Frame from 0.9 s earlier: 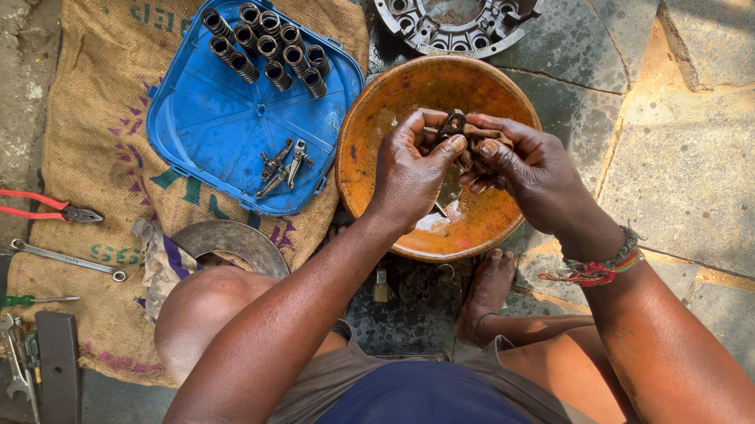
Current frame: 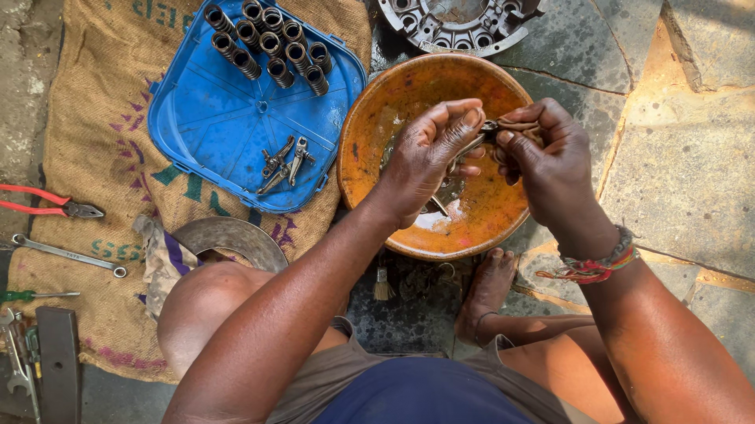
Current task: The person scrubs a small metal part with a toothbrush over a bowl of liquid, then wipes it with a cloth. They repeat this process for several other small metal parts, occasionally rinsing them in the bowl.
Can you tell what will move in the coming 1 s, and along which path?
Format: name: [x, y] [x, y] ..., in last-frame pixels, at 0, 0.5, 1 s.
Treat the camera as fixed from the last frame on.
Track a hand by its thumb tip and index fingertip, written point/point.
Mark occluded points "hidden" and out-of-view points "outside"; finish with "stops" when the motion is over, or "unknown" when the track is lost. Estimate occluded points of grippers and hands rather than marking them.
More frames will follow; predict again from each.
small dark metal lever: [474, 140] [450, 145] [447, 126]
brown cloth rag: [519, 132] [498, 151] [509, 130]
left hand: [477, 126]/[476, 108] [440, 99]/[450, 135] [453, 125]/[462, 122]
right hand: [502, 134]/[509, 126] [484, 161]/[483, 153] [493, 136]/[495, 119]

